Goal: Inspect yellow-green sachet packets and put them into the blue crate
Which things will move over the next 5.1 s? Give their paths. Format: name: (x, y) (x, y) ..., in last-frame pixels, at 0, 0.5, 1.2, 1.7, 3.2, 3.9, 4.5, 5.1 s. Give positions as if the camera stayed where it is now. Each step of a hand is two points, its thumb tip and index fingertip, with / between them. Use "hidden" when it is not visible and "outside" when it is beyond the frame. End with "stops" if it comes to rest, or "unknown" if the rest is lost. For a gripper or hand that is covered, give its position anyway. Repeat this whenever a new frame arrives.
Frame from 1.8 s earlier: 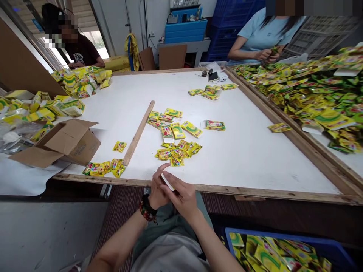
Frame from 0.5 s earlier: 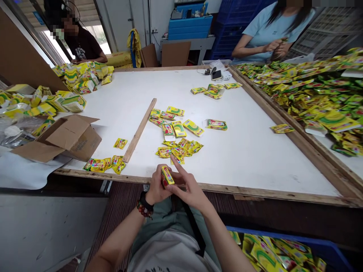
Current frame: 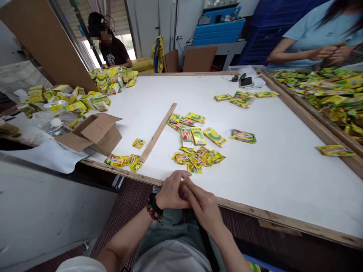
yellow-green packet box: (187, 137) (187, 137) (187, 137) (187, 137) (186, 132) (187, 176) (193, 186) (190, 184)
small bunch of yellow and green sachets: (118, 160) (123, 160) (133, 159) (168, 163) (202, 177) (240, 177) (209, 183) hidden
left hand: (192, 195)/(188, 175) (119, 160)/(115, 158) (129, 155)/(127, 152) (121, 159)/(123, 145) (185, 137)/(194, 137) (183, 181)/(198, 167) (186, 191)/(199, 171) (195, 189)/(188, 166)
right hand: (193, 192)/(187, 177) (212, 199)/(209, 189) (140, 169)/(143, 161) (166, 161)/(169, 160) (200, 177)/(198, 174) (238, 180)/(240, 176) (209, 178)/(202, 172) (201, 185)/(193, 169)

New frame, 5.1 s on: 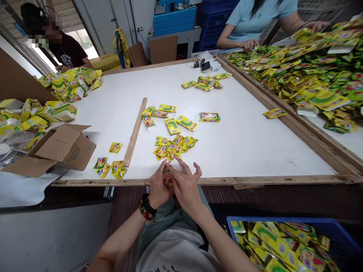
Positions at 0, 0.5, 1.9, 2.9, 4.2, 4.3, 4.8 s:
yellow-green packet box: (149, 122) (149, 122) (149, 122) (149, 122) (165, 164) (166, 168) (167, 174)
small bunch of yellow and green sachets: (100, 162) (100, 162) (100, 163) (146, 164) (181, 162) (179, 166) hidden
left hand: (175, 179)/(164, 159) (178, 182)/(166, 166) (104, 163)/(99, 163) (145, 161)/(149, 158) (165, 171)/(167, 154) (166, 172)/(167, 157) (174, 176)/(167, 162)
right hand: (176, 174)/(167, 161) (166, 178)/(163, 168) unknown

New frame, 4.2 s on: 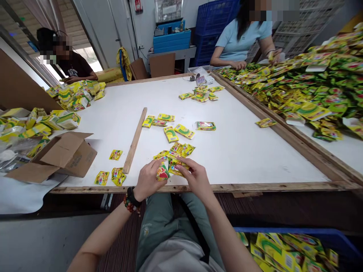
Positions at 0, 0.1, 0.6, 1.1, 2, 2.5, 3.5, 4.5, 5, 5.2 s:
yellow-green packet box: (163, 171) (164, 174) (165, 180) (166, 183) (167, 180) hidden hidden hidden hidden hidden
handful of green sachets: hidden hidden hidden hidden hidden hidden (349, 105) outside (153, 153) (144, 155)
left hand: (164, 177)/(165, 161) (164, 178)/(165, 163) (172, 182)/(165, 168) (173, 183)/(164, 172) (176, 189)/(169, 169) (119, 175)/(114, 166) unknown
right hand: (177, 165)/(173, 159) (176, 169)/(169, 162) (171, 172)/(166, 163) (170, 175)/(174, 156) (169, 185)/(164, 169) (235, 200)/(233, 188) (332, 104)/(347, 101) outside (160, 156)/(154, 147) (147, 157)/(142, 149)

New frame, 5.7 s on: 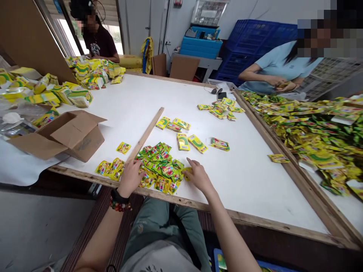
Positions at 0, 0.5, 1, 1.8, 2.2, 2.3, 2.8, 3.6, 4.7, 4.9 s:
yellow-green packet box: (183, 142) (183, 142) (183, 142) (183, 142) (187, 142) (190, 143) (192, 186) (198, 200) (197, 201) (196, 198)
small bunch of yellow and green sachets: hidden (200, 177) (184, 166) (216, 178) (230, 184) (234, 184) (233, 188) (229, 194) hidden hidden
left hand: (143, 171)/(143, 166) (142, 170)/(140, 164) (155, 170)/(155, 159) (189, 154)/(191, 149) (203, 141)/(198, 137) (199, 146)/(197, 142) (198, 193)/(201, 175) (208, 208)/(205, 186) (206, 205)/(203, 189) (205, 206)/(199, 185)
right hand: (185, 170)/(186, 160) (195, 176)/(199, 174) (182, 164)/(185, 168) (215, 175)/(214, 175) (232, 183)/(232, 181) (238, 183)/(238, 182) (230, 185)/(230, 187) (227, 195)/(226, 185) (210, 196)/(206, 179) (202, 199)/(199, 187)

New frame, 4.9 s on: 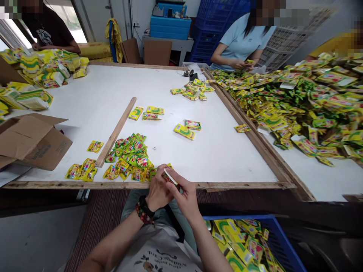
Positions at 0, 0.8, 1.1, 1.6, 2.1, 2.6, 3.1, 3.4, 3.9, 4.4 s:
yellow-green packet box: (192, 125) (192, 125) (192, 125) (184, 128) (173, 176) (175, 182) (172, 184) (174, 184) hidden hidden
small bunch of yellow and green sachets: hidden hidden (154, 172) (146, 170) hidden hidden hidden hidden hidden hidden
left hand: (176, 184)/(168, 167) (163, 178)/(166, 167) (157, 173)/(158, 171) (147, 168)/(143, 163) (183, 183)/(165, 159) (178, 188)/(171, 174) (178, 189)/(172, 173) (178, 187)/(175, 177) (161, 164)/(160, 160) (164, 164)/(163, 167)
right hand: (168, 179)/(166, 169) (216, 214)/(212, 208) (204, 164)/(199, 155) (186, 134)/(189, 125) (173, 189)/(176, 174) (177, 177)/(172, 168) (174, 183)/(167, 171) (170, 186)/(163, 172) (200, 192)/(203, 192) (170, 171)/(170, 168)

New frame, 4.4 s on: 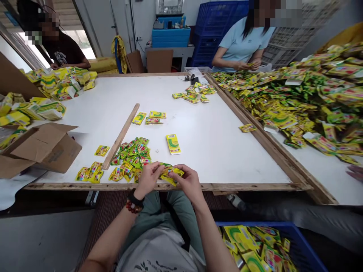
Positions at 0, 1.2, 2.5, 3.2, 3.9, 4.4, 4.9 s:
yellow-green packet box: (173, 144) (175, 175) (168, 182) (169, 182) (168, 184) (169, 182) (175, 187)
small bunch of yellow and green sachets: (171, 174) (193, 167) (174, 174) hidden hidden hidden hidden
left hand: (165, 166)/(165, 169) (180, 192)/(181, 167) (175, 188)/(169, 171) (176, 188)/(167, 168) (173, 189)/(167, 175) (175, 188)/(170, 172) (166, 189)/(174, 178)
right hand: (170, 172)/(172, 169) (195, 166)/(189, 164) (174, 172)/(171, 167) (173, 179)/(165, 174) (172, 180)/(171, 163) (170, 177)/(166, 168) (182, 181)/(184, 168)

